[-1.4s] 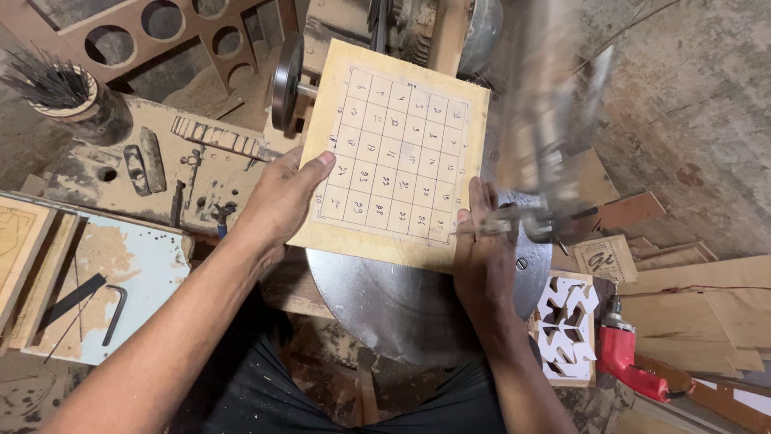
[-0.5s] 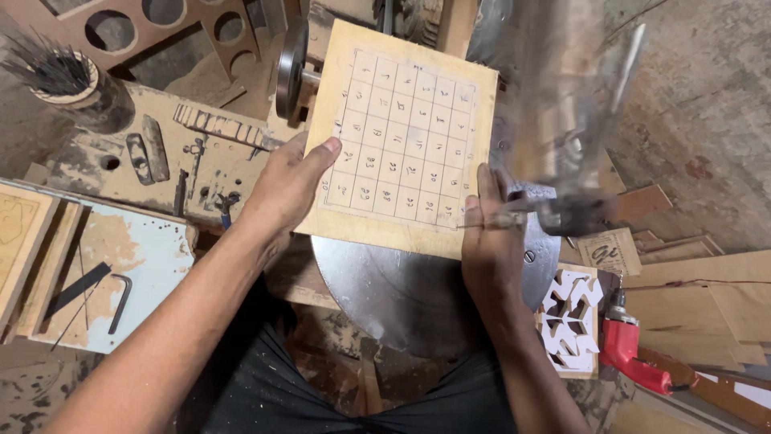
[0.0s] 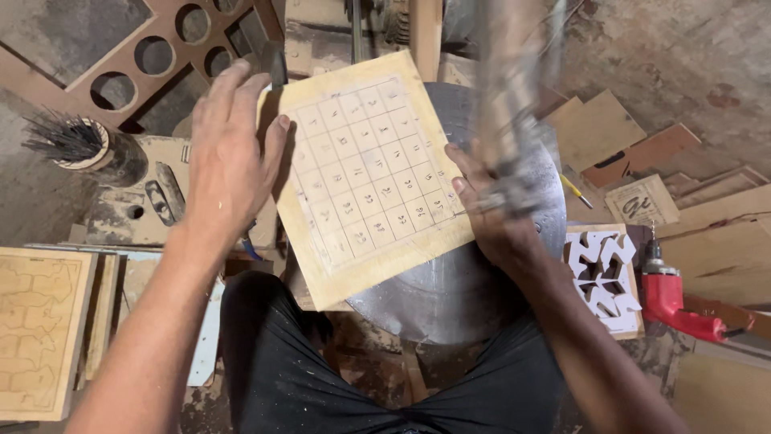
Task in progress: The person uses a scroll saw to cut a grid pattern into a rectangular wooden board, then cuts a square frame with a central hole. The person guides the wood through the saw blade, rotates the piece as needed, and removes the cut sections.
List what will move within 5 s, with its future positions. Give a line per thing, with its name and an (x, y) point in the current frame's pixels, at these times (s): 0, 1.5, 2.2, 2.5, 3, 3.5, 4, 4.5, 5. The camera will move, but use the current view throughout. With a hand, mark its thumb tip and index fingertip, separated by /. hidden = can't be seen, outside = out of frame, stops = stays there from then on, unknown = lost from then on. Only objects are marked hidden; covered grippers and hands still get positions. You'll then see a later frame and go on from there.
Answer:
wooden board with numbered grid: (367, 176) (357, 265) (360, 258) (362, 257) (358, 251) (363, 243) (365, 239) (363, 232) (360, 227)
left hand: (284, 121)/(257, 74) (285, 272)/(291, 260) (288, 264)/(295, 256) (286, 263)/(296, 251) (287, 252)/(294, 250) (287, 250)/(297, 243) (289, 247)/(298, 238) (289, 239)/(296, 233) (286, 237)/(293, 229)
right hand: (454, 182)/(471, 126) (458, 247)/(458, 236) (461, 236)/(459, 228) (461, 230)/(461, 230) (463, 222)/(464, 204) (463, 214)/(462, 196) (466, 213)/(466, 198) (464, 208)/(470, 169) (464, 202)/(479, 166)

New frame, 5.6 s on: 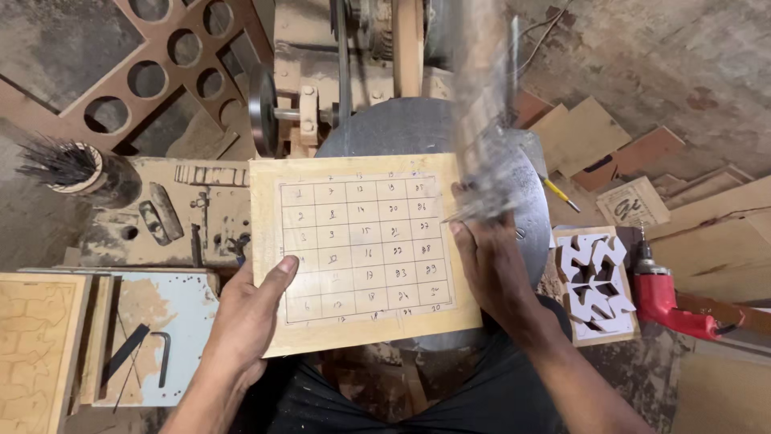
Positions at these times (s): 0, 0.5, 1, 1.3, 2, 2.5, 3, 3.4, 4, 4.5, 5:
wooden board with numbered grid: (364, 250) (364, 245) (365, 237) (366, 237) (365, 237) (362, 230) (364, 225) (365, 221) (366, 214) stops
left hand: (290, 259)/(293, 255) (291, 254)/(294, 250) (292, 249)/(297, 244) (294, 248)/(294, 239) (294, 246)/(294, 236) (291, 237)/(298, 231) (293, 233)/(296, 233) (292, 229)/(299, 225) (292, 225)/(296, 221) (290, 218)/(300, 217) (292, 219)/(298, 215)
right hand: (459, 231)/(463, 215) (461, 233)/(463, 215) (463, 264)/(466, 224) (462, 262)/(464, 226) (460, 258)/(465, 218) (460, 252)/(461, 218) (460, 250)/(460, 220) (460, 240)/(461, 217) stops

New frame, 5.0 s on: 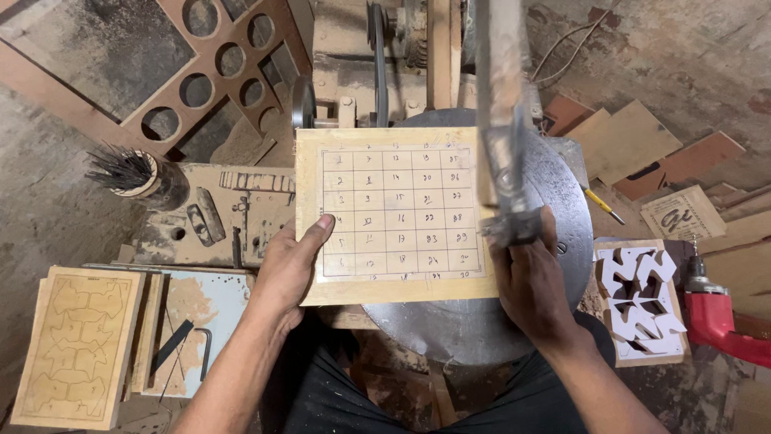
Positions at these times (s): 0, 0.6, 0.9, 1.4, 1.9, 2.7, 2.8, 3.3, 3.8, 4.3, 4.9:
wooden board with numbered grid: (399, 213) (398, 208) (397, 207) (397, 201) (397, 199) (396, 196) (395, 194) (391, 194) (387, 253) (410, 308) (411, 305)
left hand: (328, 221)/(333, 218) (326, 215)/(336, 210) (326, 211)/(335, 205) (326, 207)/(335, 205) (326, 205)/(335, 200) (328, 202)/(335, 196) (327, 202)/(333, 196) (324, 208)/(303, 186) (326, 223)/(303, 193) (344, 323)/(349, 316) (348, 326)/(358, 318)
right hand: (496, 244)/(499, 222) (497, 239)/(500, 212) (494, 232)/(498, 203) (491, 232)/(496, 224) (495, 229)/(494, 214) (496, 222)/(500, 193) (504, 225)/(509, 192) (492, 220)/(496, 218) (485, 198)/(497, 166) (535, 171)/(540, 139) (500, 260)/(495, 249)

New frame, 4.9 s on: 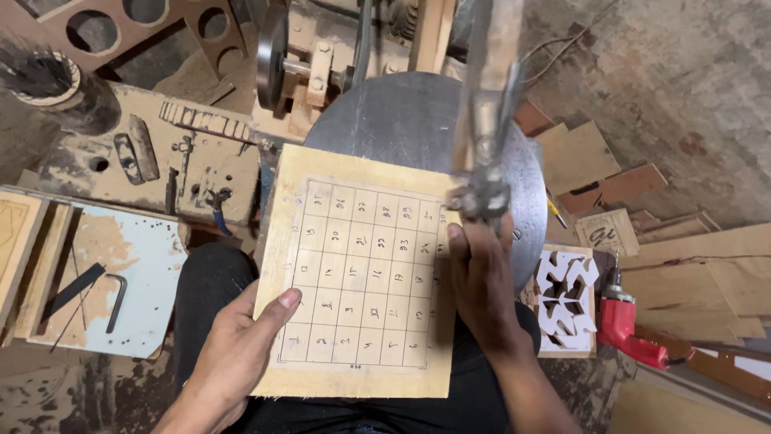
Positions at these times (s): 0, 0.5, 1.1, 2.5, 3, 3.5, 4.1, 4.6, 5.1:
wooden board with numbered grid: (361, 275) (364, 276) (360, 280) (370, 263) (371, 257) (372, 255) (368, 264) (371, 246) (365, 245)
left hand: (293, 288)/(303, 283) (290, 292)/(305, 278) (290, 291)/(290, 283) (299, 271)/(307, 268) (301, 265)/(310, 262) (302, 264)/(305, 262) (296, 276)/(296, 262) (303, 252)/(302, 253) (298, 247)/(296, 251)
right hand: (455, 243)/(453, 231) (456, 238)/(452, 227) (457, 237)/(461, 216) (460, 223)/(455, 217) (463, 224)/(474, 209) (463, 206)/(457, 195) (454, 217)/(454, 198) (456, 202)/(464, 186) (452, 199)/(455, 186)

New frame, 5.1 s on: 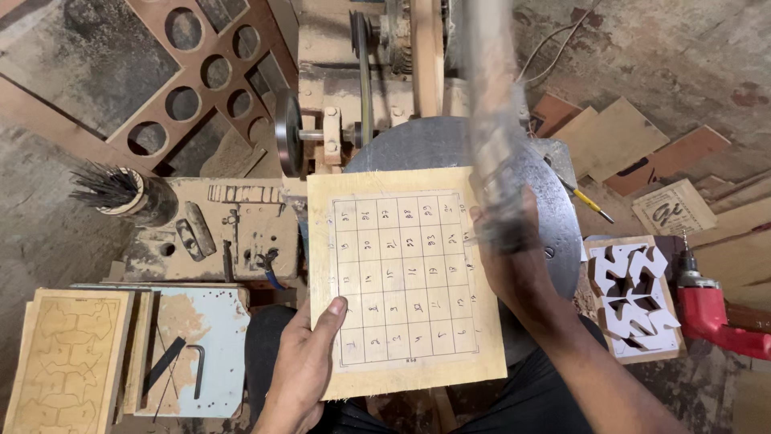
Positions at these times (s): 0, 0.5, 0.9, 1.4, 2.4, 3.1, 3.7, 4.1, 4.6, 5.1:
wooden board with numbered grid: (404, 280) (405, 272) (402, 270) (404, 269) (405, 266) (409, 269) (352, 272) (180, 365) (187, 362) (187, 362)
rectangular wooden frame: hidden hidden hidden hidden hidden hidden (468, 254) (468, 254) (468, 254) (486, 176)
left hand: (339, 298)/(340, 299) (342, 289)/(345, 288) (338, 288)/(343, 287) (424, 257)/(413, 204) (449, 246)/(445, 197) (335, 292)/(329, 292) (332, 313)/(336, 286) (202, 375)/(202, 372) (409, 401)/(361, 347) (464, 300)/(442, 216)
right hand: (482, 215)/(482, 202) (486, 207)/(496, 175) (477, 208)/(485, 192) (472, 206)/(476, 172) (548, 193)/(541, 148) (406, 398)/(382, 358) (430, 318)/(399, 303) (389, 339)/(379, 339) (520, 246)/(529, 220) (540, 259)/(547, 229)

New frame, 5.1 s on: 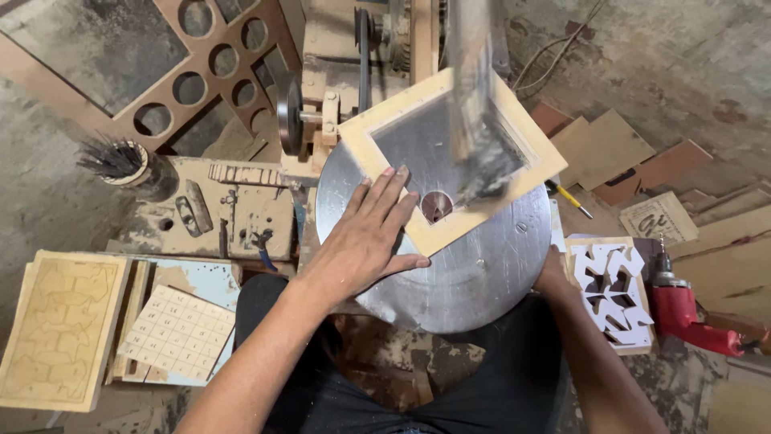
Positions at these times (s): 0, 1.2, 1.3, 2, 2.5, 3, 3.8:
rectangular wooden frame: (452, 157) (454, 144) (453, 143) (416, 136) (379, 151) (376, 148) (355, 187)
left hand: (429, 269)/(414, 193) (430, 255)/(432, 188) (430, 256)/(431, 188) (410, 233)/(420, 201) (415, 243)/(413, 208) (415, 241)/(413, 203) (344, 146)/(333, 112)
right hand: (515, 255)/(524, 228) (441, 240)/(481, 199) (441, 240)/(481, 199) (453, 233)/(464, 218) (458, 230)/(467, 228) (455, 224)/(458, 215) (456, 225)/(451, 199)

